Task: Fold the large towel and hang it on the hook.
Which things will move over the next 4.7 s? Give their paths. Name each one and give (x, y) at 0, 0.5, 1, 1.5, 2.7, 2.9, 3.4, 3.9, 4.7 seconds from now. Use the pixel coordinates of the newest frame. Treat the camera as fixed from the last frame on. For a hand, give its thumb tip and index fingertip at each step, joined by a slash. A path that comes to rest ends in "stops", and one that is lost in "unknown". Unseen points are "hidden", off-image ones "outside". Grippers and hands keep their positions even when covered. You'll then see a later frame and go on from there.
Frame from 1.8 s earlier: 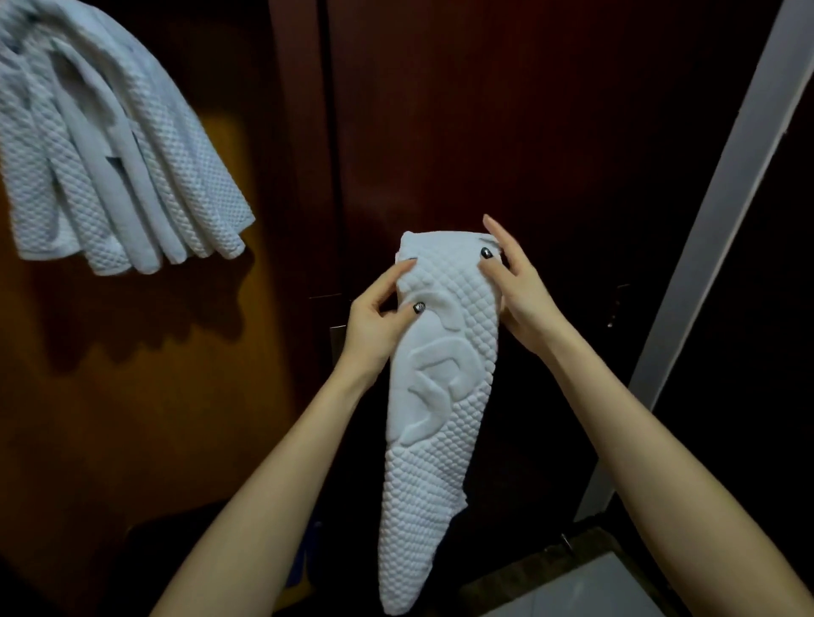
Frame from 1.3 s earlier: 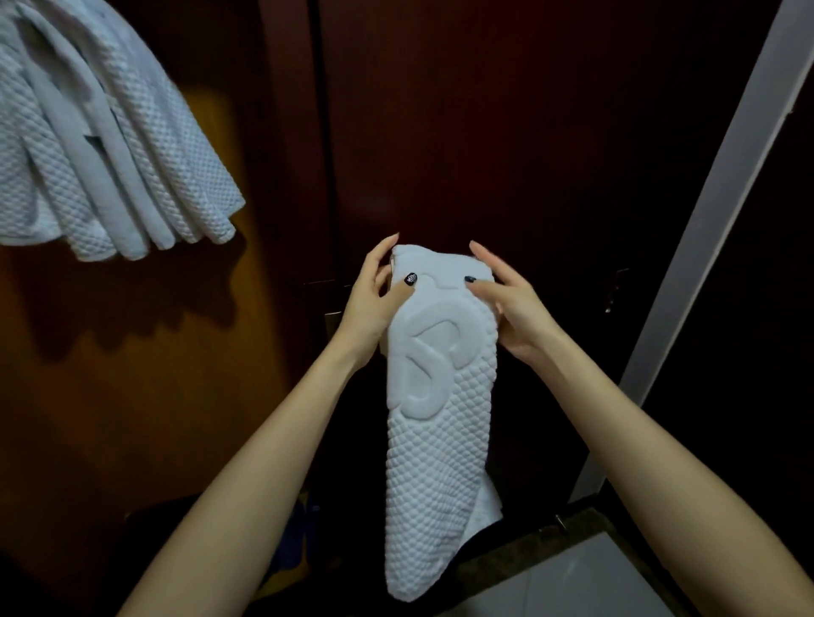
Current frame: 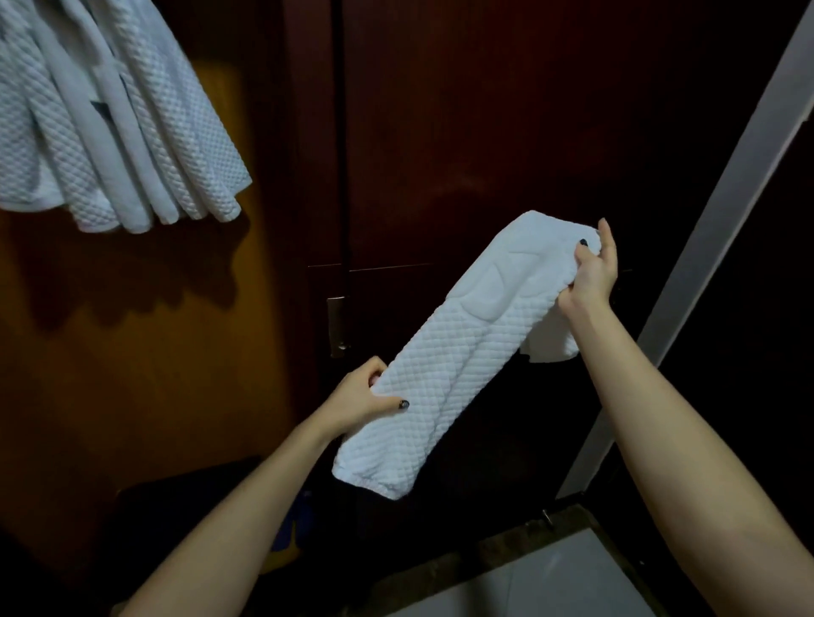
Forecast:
white textured towel with embossed logo: (473, 328) (494, 341) (506, 331) (486, 313) (483, 294) (489, 299) (510, 297) (516, 303) (508, 295)
left hand: (407, 405)/(394, 389) (366, 419)/(368, 406) (351, 341)/(349, 345) (339, 374)/(331, 363) (404, 368)/(391, 349) (401, 382)/(399, 368) (374, 336)/(389, 342) (350, 344)/(356, 333) (376, 380)/(363, 358)
right hand: (574, 250)/(595, 228) (609, 291)/(635, 274) (621, 298)/(645, 284) (575, 251)/(597, 230) (549, 221)/(570, 190) (560, 219)/(582, 188) (589, 222)/(616, 193) (623, 238)/(652, 214) (601, 222)/(625, 198)

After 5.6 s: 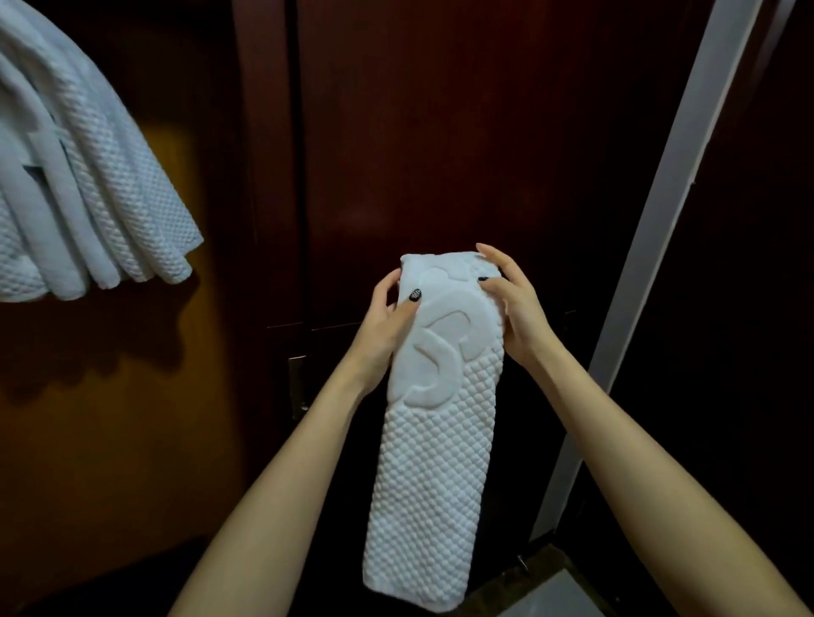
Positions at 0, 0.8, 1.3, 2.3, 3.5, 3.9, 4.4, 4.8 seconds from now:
white textured towel with embossed logo: (441, 388) (410, 394) (413, 402) (420, 414) (395, 375) (358, 363) (279, 321) (197, 297)
left hand: (422, 292)/(402, 272) (397, 290)/(399, 273) (393, 308)/(369, 259) (403, 329)/(366, 306) (390, 294)/(382, 252) (364, 292)/(331, 219) (246, 375)/(227, 362) (179, 419)/(217, 419)
right hand: (478, 282)/(474, 249) (448, 314)/(454, 285) (431, 300)/(428, 269) (456, 325)/(467, 271) (428, 296)/(439, 245) (393, 276)/(403, 231) (305, 255)/(324, 195) (209, 244)/(257, 176)

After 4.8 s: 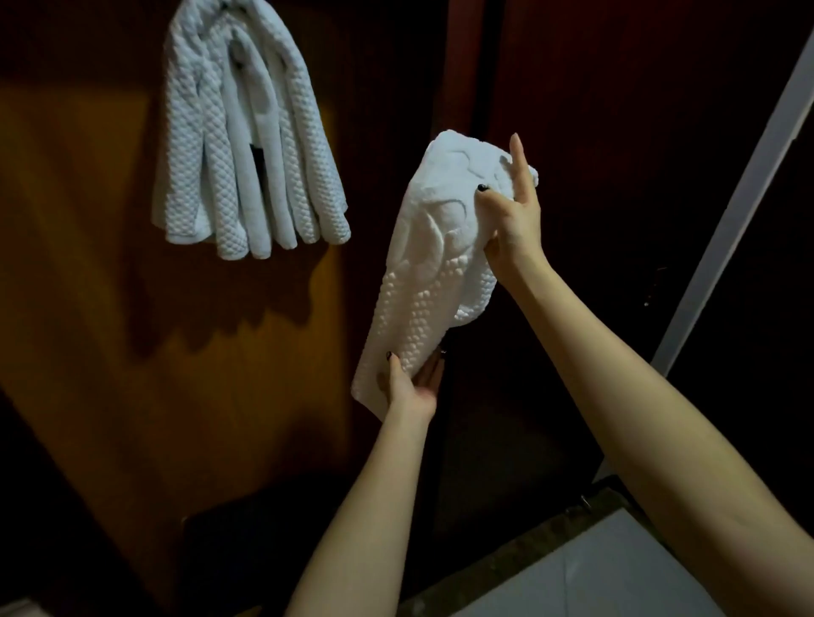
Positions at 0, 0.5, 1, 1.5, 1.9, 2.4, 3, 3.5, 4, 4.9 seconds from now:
white textured towel with embossed logo: (430, 248) (388, 170) outside outside outside outside outside outside outside outside
left hand: (399, 347)/(415, 351) (255, 229)/(209, 218) outside outside outside (86, 23)/(49, 7) (160, 2)/outside outside outside (145, 21)/(148, 6)
right hand: (475, 203)/(506, 147) (449, 142)/(514, 91) outside outside (307, 4)/outside (296, 51)/(303, 26) (298, 28)/(273, 6) (300, 26)/(271, 5) (284, 32)/outside (307, 44)/(289, 22)

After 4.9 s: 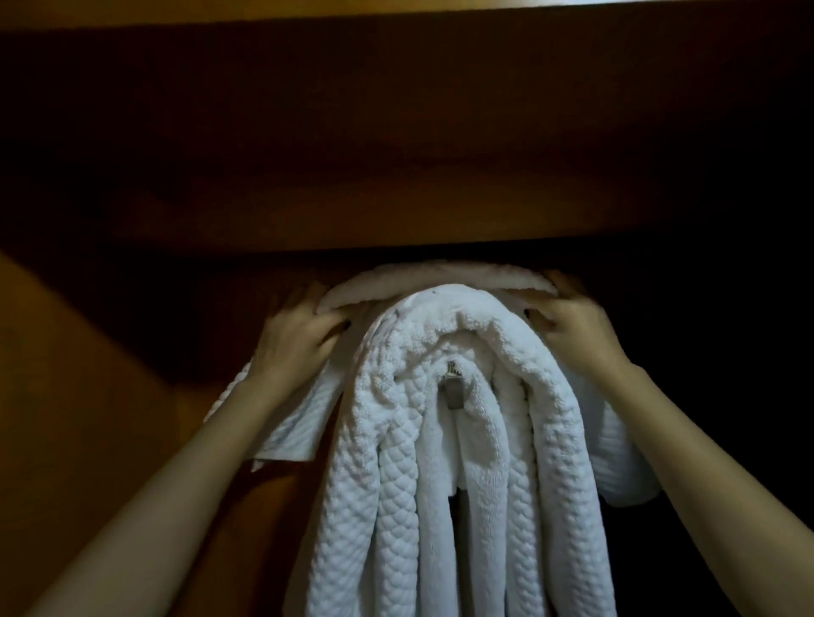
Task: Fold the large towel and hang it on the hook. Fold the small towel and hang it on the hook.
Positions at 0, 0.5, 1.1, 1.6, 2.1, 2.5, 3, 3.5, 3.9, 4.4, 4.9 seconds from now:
white textured towel with embossed logo: (439, 274) (435, 278) (423, 270) (438, 258) (446, 270) (613, 521) stops
left hand: (342, 326)/(349, 309) (353, 304)/(367, 278) (296, 402)/(312, 355) (344, 453)/(342, 408) (361, 469)/(358, 424) outside unknown
right hand: (537, 315)/(513, 293) (553, 320)/(545, 264) (587, 383)/(589, 326) (600, 389)/(566, 377) (661, 451)/(631, 428) outside unknown

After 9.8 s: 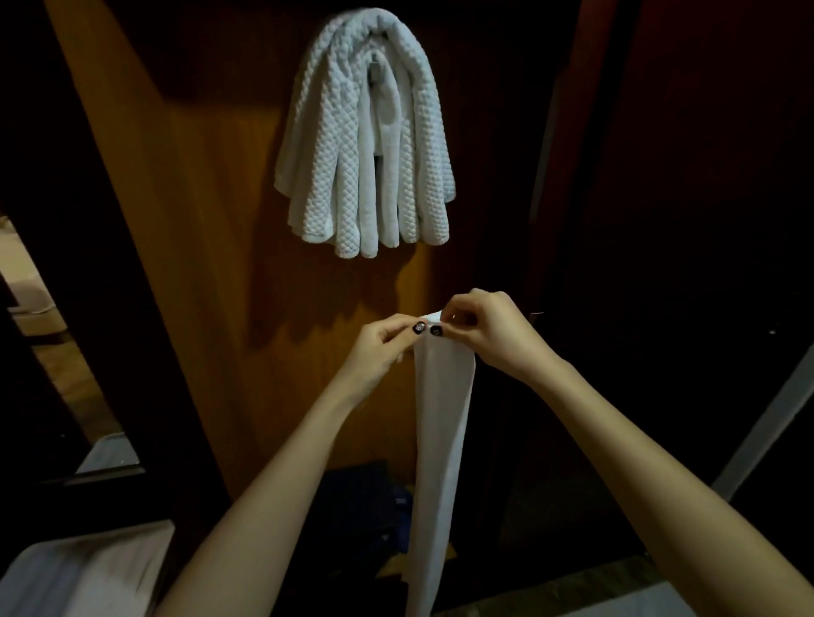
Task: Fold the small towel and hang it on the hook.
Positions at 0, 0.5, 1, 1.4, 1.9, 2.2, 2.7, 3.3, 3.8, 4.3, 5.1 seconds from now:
small smooth white towel: (439, 452) (410, 460) (443, 415) (478, 396) (480, 355) (462, 358) (452, 395) (423, 339) (480, 326) (436, 292) (364, 34)
left hand: (422, 325)/(435, 322) (410, 325)/(409, 320) (410, 274)/(393, 264) (469, 270)/(483, 254) (507, 211)/(532, 182) (477, 202)/(490, 169) (409, 318)/(400, 297) (391, 445)/(436, 470) (371, 422)/(365, 428) (294, 306)/(279, 288) (193, 36)/(162, 18)
right hand: (432, 324)/(445, 328) (443, 332)/(459, 333) (460, 263)/(473, 252) (521, 208)/(514, 159) (509, 283)/(505, 255) (490, 267)/(481, 240) (475, 273)/(464, 249) (470, 237)/(470, 205) (567, 246)/(571, 209) (604, 234)/(629, 213) (529, 14)/outside

